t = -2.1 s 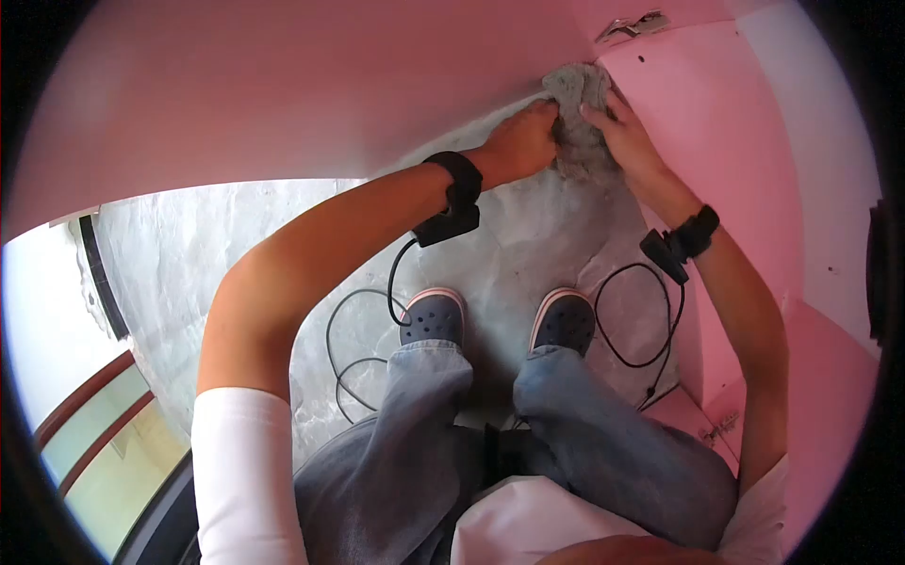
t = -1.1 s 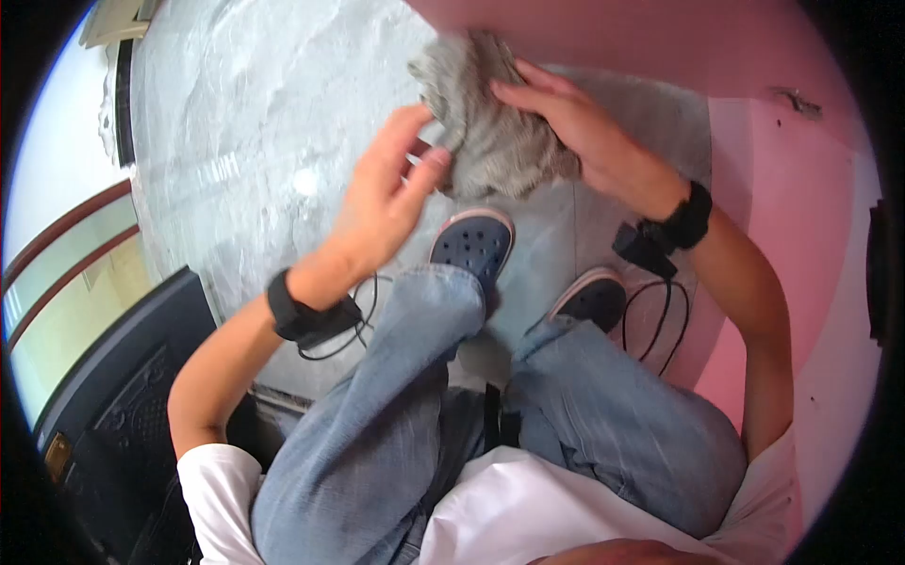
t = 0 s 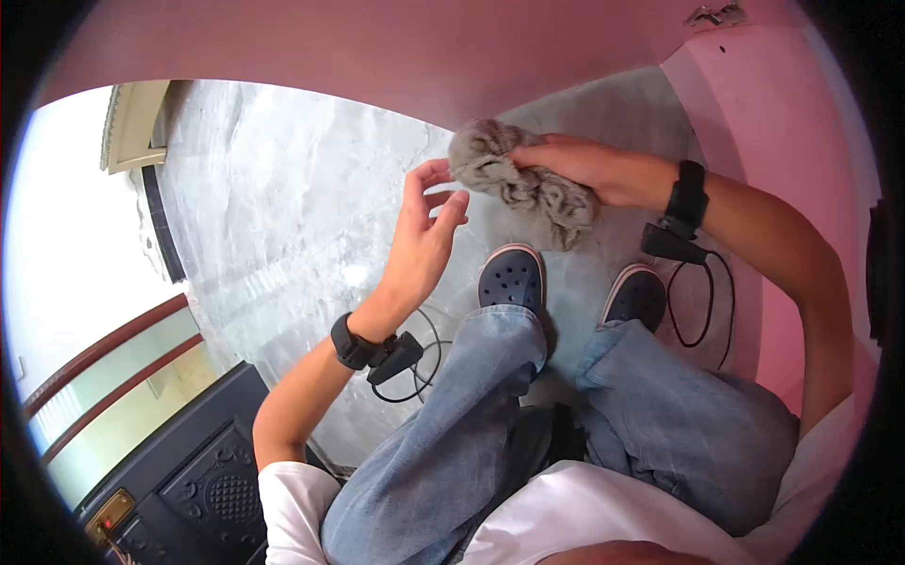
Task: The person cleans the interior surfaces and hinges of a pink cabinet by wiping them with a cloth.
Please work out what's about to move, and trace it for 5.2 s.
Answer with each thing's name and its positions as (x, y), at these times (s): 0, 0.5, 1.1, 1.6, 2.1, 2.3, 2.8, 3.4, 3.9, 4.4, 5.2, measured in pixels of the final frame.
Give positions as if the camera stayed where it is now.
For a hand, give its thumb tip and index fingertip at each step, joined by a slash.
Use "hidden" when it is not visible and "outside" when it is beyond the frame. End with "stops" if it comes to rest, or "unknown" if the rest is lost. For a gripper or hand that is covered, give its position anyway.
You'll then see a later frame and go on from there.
grey cloth: (523, 181) (529, 123) (682, 83) (680, 85) (671, 82) (667, 73) (662, 97) (621, 99) (540, 118) (452, 145) (589, 96)
left hand: (459, 189)/(452, 163) (500, 142)/(489, 100) (674, 79)/(663, 61) (675, 91)/(671, 81) (666, 132)/(641, 104) (654, 124)/(626, 96) (649, 117)/(628, 87) (596, 52)/(600, 72) (507, 93)/(504, 99) (406, 144)/(408, 146) (557, 66)/(553, 73)
right hand: (506, 152)/(498, 174) (517, 65)/(496, 81) (693, 43)/(672, 35) (689, 54)/(683, 49) (676, 65)/(682, 59) (670, 67)/(683, 61) (672, 68)/(669, 66) (620, 57)/(607, 54) (537, 77)/(526, 81) (432, 109)/(420, 110) (584, 50)/(565, 58)

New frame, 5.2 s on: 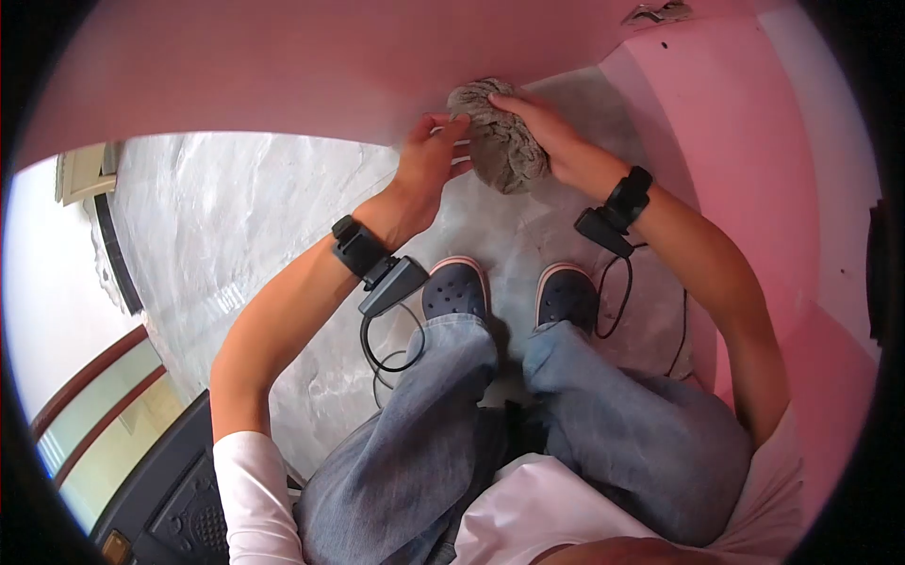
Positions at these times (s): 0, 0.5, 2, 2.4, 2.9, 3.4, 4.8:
grey cloth: (499, 134) (584, 94) (599, 107) (597, 96) (535, 122) (419, 168) (396, 210)
left hand: (464, 113)/(462, 117) (595, 93)/(584, 85) (594, 100)/(593, 106) (593, 83)/(587, 91) (514, 105)/(506, 111) (391, 173)/(391, 178) (363, 212)/(367, 217)
right hand: (494, 90)/(478, 96) (596, 66)/(583, 68) (600, 88)/(604, 83) (603, 69)/(606, 64) (537, 77)/(526, 79) (404, 125)/(401, 128) (384, 171)/(384, 170)

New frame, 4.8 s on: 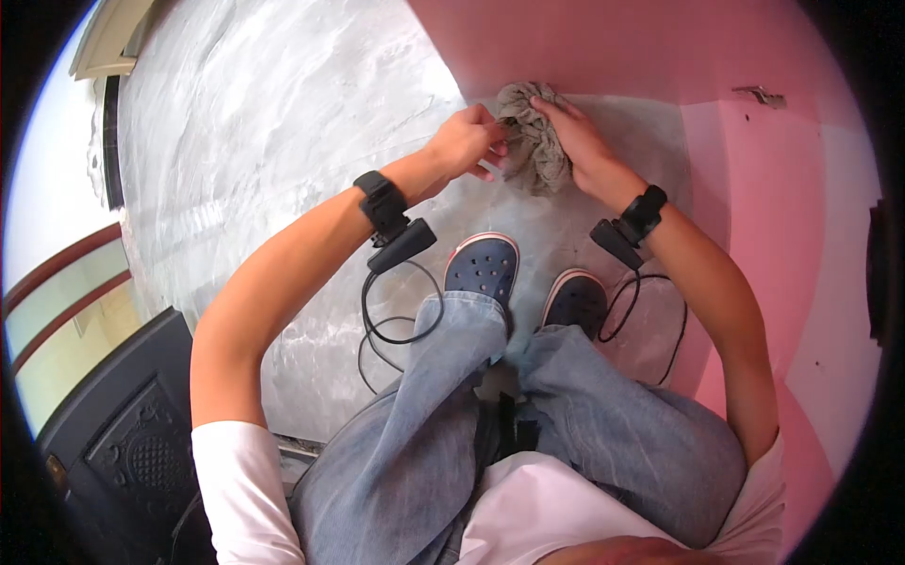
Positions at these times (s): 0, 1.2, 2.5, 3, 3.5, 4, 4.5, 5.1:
grey cloth: (533, 137) (520, 156) (490, 168) (537, 171) (574, 184) (542, 192) (464, 197) (385, 192)
left hand: (504, 124)/(501, 132) (499, 138)/(499, 142) (463, 161)/(470, 166) (514, 173)/(519, 152) (565, 179)/(568, 165) (527, 186)/(530, 185) (449, 192)/(457, 196) (370, 195)/(375, 199)
right hand: (536, 95)/(524, 97) (535, 105)/(521, 107) (489, 122)/(481, 124) (563, 132)/(548, 133) (601, 157)/(593, 148) (556, 155)/(553, 155) (473, 158)/(473, 157) (383, 155)/(382, 153)

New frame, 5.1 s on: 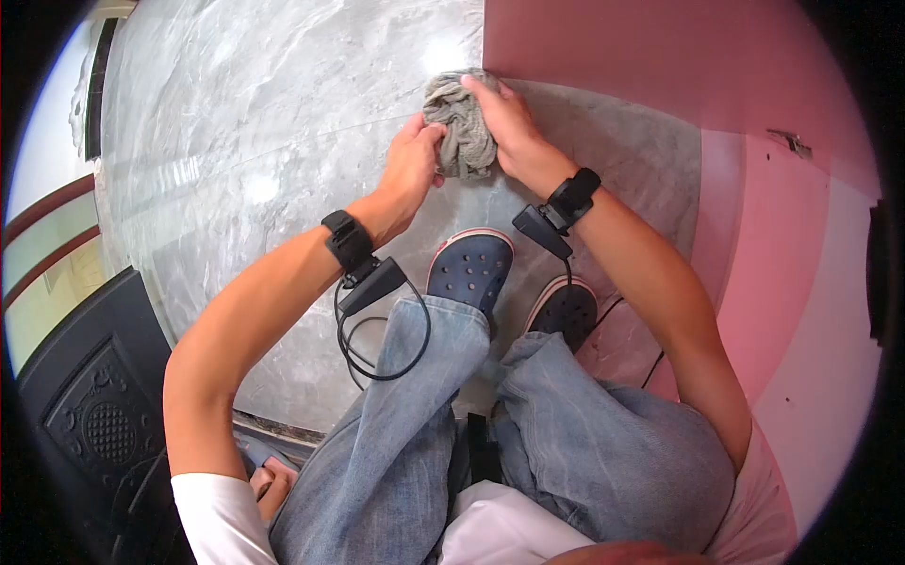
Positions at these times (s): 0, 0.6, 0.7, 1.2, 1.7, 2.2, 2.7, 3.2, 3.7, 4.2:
grey cloth: (461, 126) (590, 155) (621, 157) (678, 167) (632, 155) (587, 145) (508, 135) (483, 158) (563, 150) (538, 156)
left hand: (444, 124)/(449, 132) (576, 135)/(573, 158) (618, 128)/(608, 153) (665, 148)/(658, 157) (615, 127)/(612, 148) (559, 113)/(560, 140) (477, 109)/(490, 133) (445, 145)/(459, 167) (541, 127)/(545, 151) (510, 140)/(515, 161)
right hand: (464, 75)/(456, 77) (603, 110)/(586, 110) (642, 120)/(624, 119) (703, 151)/(694, 139) (656, 124)/(634, 119) (605, 102)/(579, 101) (518, 91)/(494, 94) (482, 114)/(463, 126) (581, 107)/(551, 108) (542, 109)/(521, 118)

